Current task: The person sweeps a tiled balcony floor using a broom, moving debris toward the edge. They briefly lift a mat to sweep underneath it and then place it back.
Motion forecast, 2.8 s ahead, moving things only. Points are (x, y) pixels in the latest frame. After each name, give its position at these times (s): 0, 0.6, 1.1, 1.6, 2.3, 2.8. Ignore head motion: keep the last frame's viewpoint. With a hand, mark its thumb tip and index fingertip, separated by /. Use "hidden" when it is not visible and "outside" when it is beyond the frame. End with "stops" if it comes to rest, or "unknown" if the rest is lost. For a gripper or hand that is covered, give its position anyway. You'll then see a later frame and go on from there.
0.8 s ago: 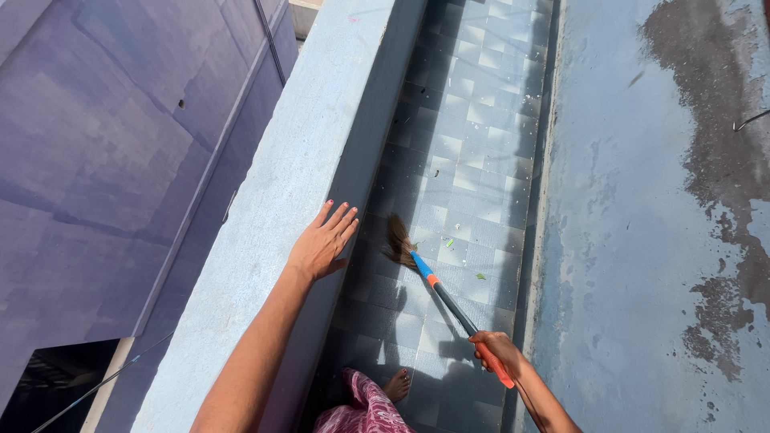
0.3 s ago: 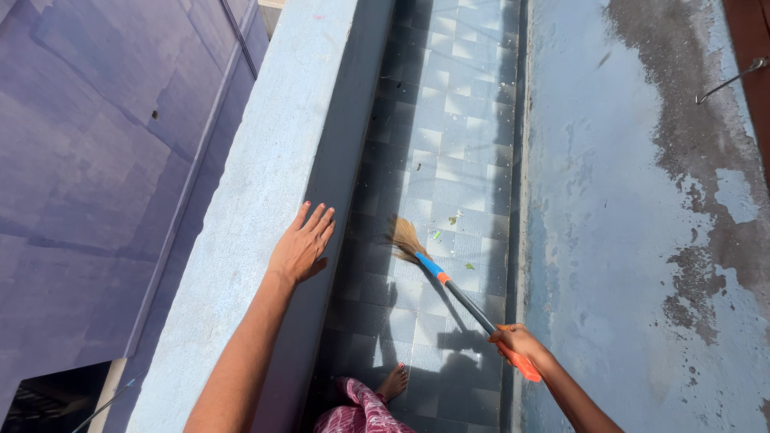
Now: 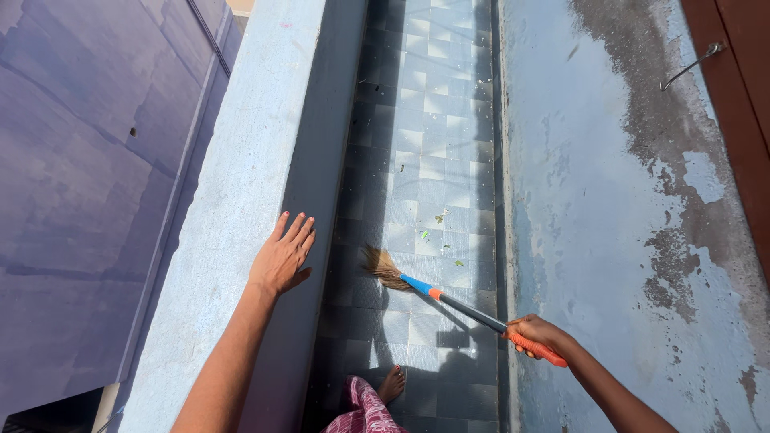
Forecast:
grass broom with blue and orange handle: (448, 301) (477, 282) (493, 352) (490, 346) (489, 345) (493, 285)
left hand: (312, 273)/(312, 228) (326, 273)/(317, 221) (334, 275)/(326, 225) (351, 256)/(349, 220) (345, 244)/(346, 210) (346, 245)/(346, 209)
right hand: (506, 333)/(502, 336) (516, 341)/(518, 330) (508, 357)/(499, 360) (486, 378)/(484, 378) (484, 348)/(489, 354) (475, 323)/(481, 328)

